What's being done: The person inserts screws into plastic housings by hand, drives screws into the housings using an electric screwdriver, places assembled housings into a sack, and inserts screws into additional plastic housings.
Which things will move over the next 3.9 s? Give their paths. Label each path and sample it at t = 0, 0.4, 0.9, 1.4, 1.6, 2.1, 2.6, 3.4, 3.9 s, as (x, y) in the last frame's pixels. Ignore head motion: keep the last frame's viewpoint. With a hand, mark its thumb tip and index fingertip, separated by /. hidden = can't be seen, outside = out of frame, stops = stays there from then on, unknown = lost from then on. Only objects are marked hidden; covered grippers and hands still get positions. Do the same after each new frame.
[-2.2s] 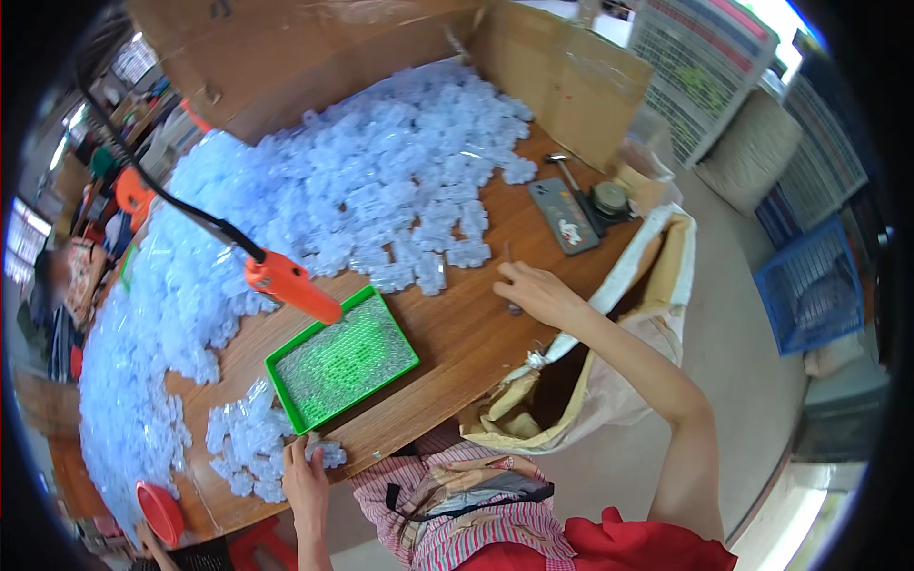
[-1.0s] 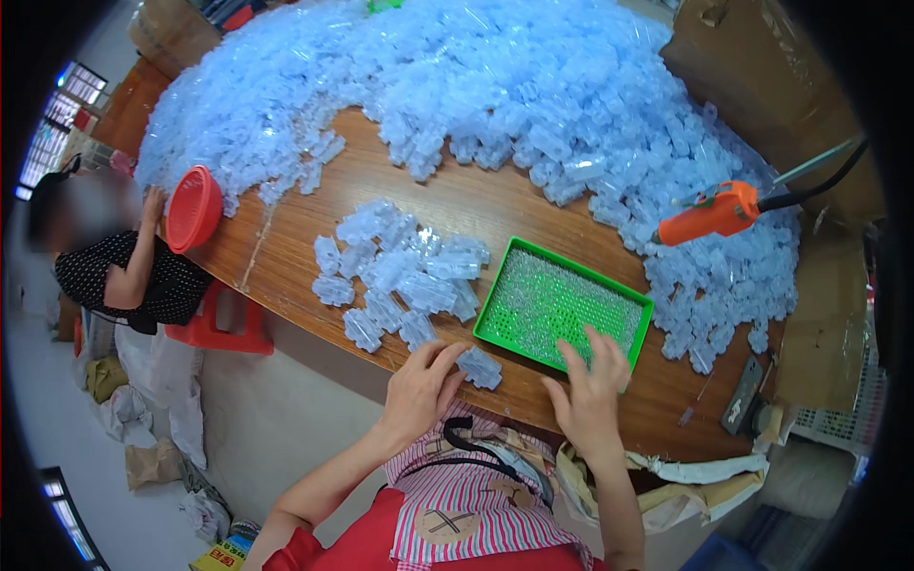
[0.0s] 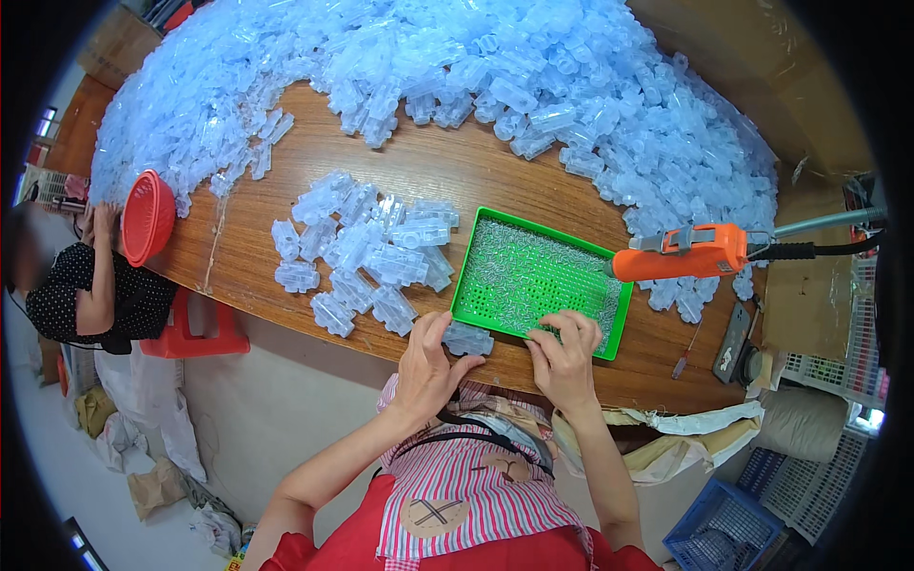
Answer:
clear blue plastic housing: (396, 266) (397, 268) (501, 376) (514, 357) (515, 357) (518, 355) (521, 354) (541, 358) (541, 358)
clear blue plastic housing: (421, 233) (421, 233) (421, 233) (425, 235) (429, 235) (546, 370) (563, 365) (584, 367) (584, 367)
clear blue plastic housing: (434, 268) (434, 268) (434, 268) (434, 268) (434, 268) (434, 268) (434, 268) (438, 265) (455, 263)
left hand: (477, 359)/(444, 314) (396, 287)/(386, 248) (480, 389)/(489, 356) (410, 260)/(419, 218) (416, 256)/(424, 214) (516, 394)/(533, 367) (495, 367)/(508, 343) (424, 290)/(434, 236) (437, 284)/(433, 241)
right hand: (533, 346)/(534, 336) (537, 351)/(537, 339) (491, 384)/(500, 356) (517, 360)/(540, 358) (517, 358)/(544, 358) (533, 386)/(543, 356) (563, 370)/(576, 362) (597, 371)/(606, 369) (561, 384)/(577, 370)

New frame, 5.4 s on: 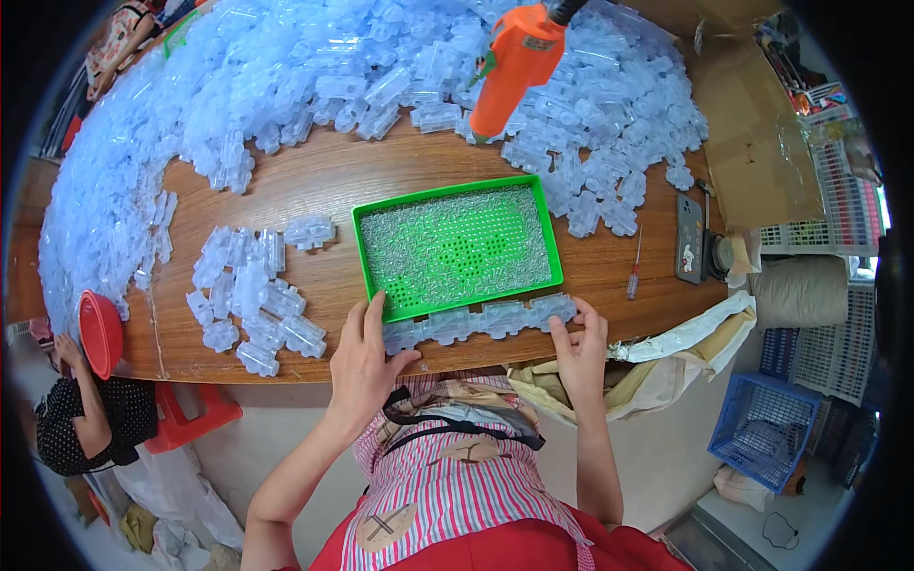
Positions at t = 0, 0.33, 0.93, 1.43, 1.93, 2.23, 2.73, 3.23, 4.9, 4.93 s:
green tray of screws: (457, 248) (458, 248) (473, 259) stops
clear blue plastic housing: (303, 337) (303, 337) (303, 337) (303, 337) (308, 340) (314, 337) (357, 333) (343, 333) stops
left hand: (407, 355)/(375, 295) (411, 354)/(379, 296) (421, 357)/(387, 298) (420, 360)/(380, 290) (313, 360)/(301, 320) (306, 358)/(307, 326) (354, 354)/(348, 317) (354, 329)/(341, 295) (435, 252)/(470, 242) (440, 252)/(475, 241)
right hand: (554, 320)/(575, 300) (559, 287)/(559, 267) (557, 310)/(562, 303) (560, 333)/(585, 293) (573, 326)/(594, 291) (554, 325)/(568, 292) (523, 318)/(526, 286) (417, 275)/(425, 223) (476, 295)/(450, 270) (476, 298)/(450, 270)

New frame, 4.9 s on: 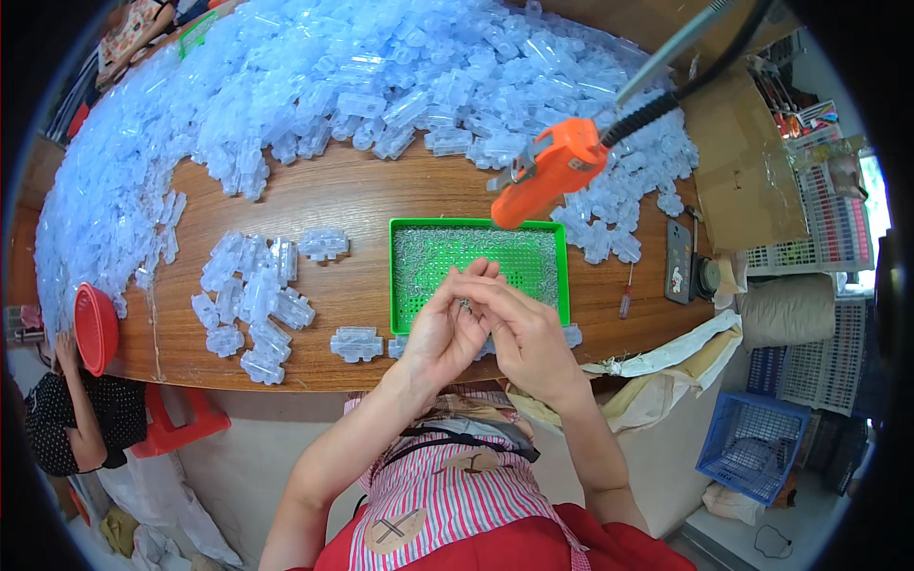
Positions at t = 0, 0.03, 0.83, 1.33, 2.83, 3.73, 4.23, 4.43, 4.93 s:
handful of small screws: (466, 304) (466, 303) (462, 313) (484, 351) (512, 374) (522, 376) (513, 375) (510, 375) (502, 374)
left hand: (446, 269)/(479, 261) (450, 269)/(484, 261) (450, 276)/(493, 270) (471, 315)/(492, 330) (504, 339)/(531, 339) (510, 343)/(539, 346) unknown
right hand: (487, 309)/(466, 285) (488, 312)/(466, 285) (481, 307)/(490, 300) (586, 344)/(587, 343) (525, 363)/(535, 355) (550, 363)/(558, 358) (563, 355)/(568, 352) (562, 354)/(567, 350) (572, 358)/(580, 355)

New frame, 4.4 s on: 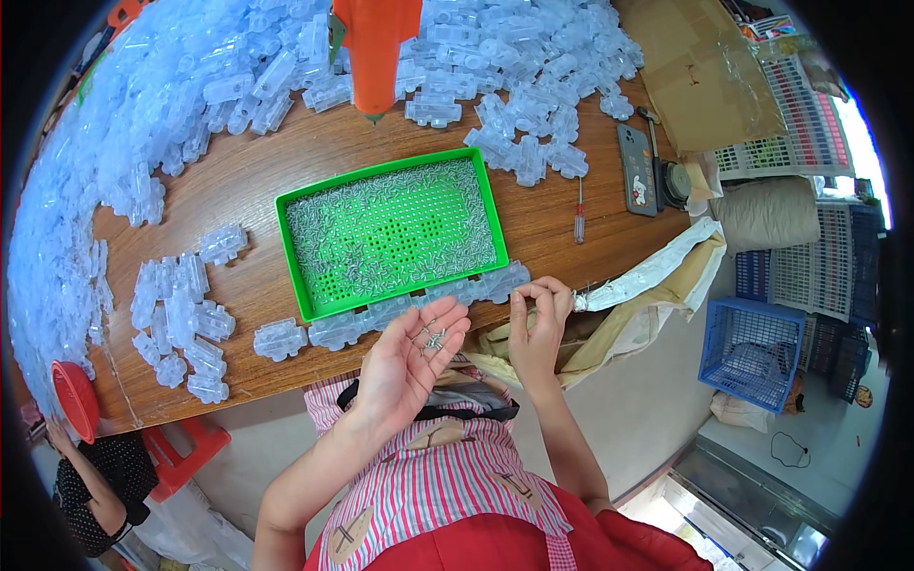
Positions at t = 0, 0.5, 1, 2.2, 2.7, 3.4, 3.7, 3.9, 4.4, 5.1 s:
handful of small screws: (449, 337) (440, 338) (452, 337) (443, 356) (438, 356) (448, 346) (442, 341) (446, 341) (428, 351) (432, 345)
right hand: (514, 297)/(520, 292) (526, 301)/(534, 296) (472, 335)/(475, 321) (511, 319)/(516, 314) (491, 296)/(495, 291) (465, 334)/(468, 321) (454, 329)/(461, 317) (464, 327)/(471, 317) (482, 301)/(488, 295) (465, 348)/(464, 331)

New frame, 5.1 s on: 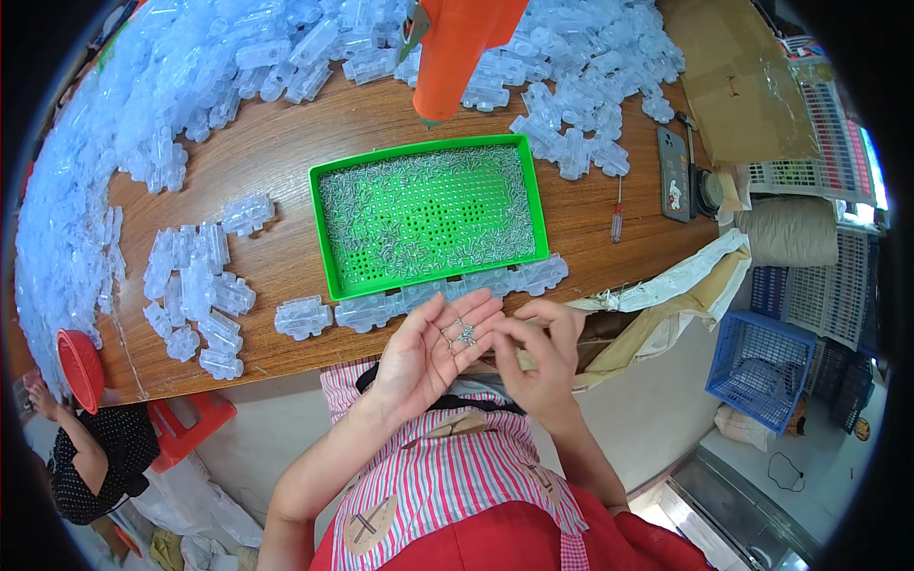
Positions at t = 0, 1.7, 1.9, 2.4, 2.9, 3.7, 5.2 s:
handful of small screws: (464, 334) hidden (453, 337) (464, 334) (458, 341) hidden (446, 347)
right hand: (498, 339)/(500, 322) (495, 306)/(506, 295) (511, 300)/(525, 293) (481, 334)/(483, 320) (487, 339)/(497, 326) (485, 341)/(489, 329) (468, 341)/(469, 325)

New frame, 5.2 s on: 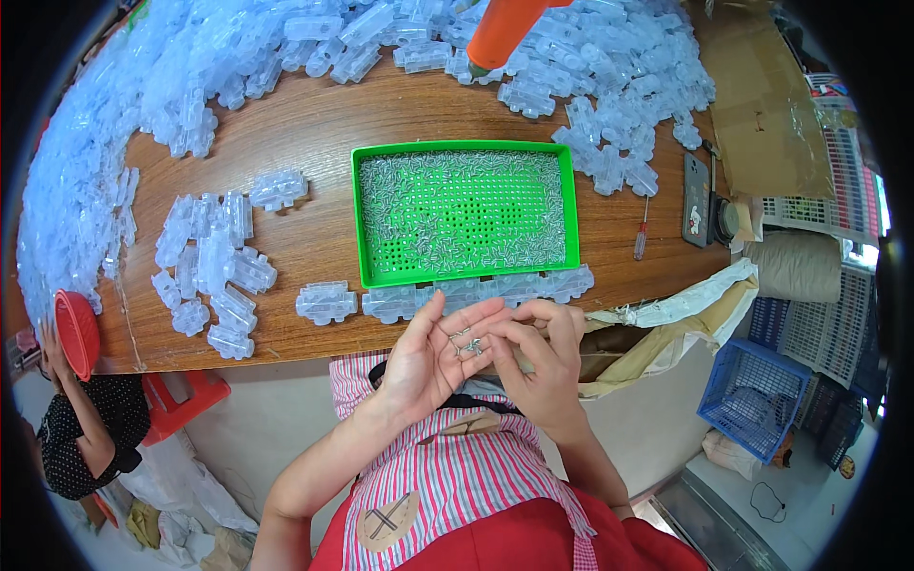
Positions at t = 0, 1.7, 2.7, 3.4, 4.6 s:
handful of small screws: (471, 345) (450, 351) hidden (430, 362) (434, 356)
left hand: (434, 292)/(495, 302) (413, 302)/(472, 307) (462, 331)/(478, 334) (430, 323)/(457, 331) (397, 304)/(459, 305)
right hand: (494, 341)/(499, 326) (482, 342)/(482, 327) (482, 339)/(483, 327) (479, 316)/(485, 307) (459, 356)/(448, 341)

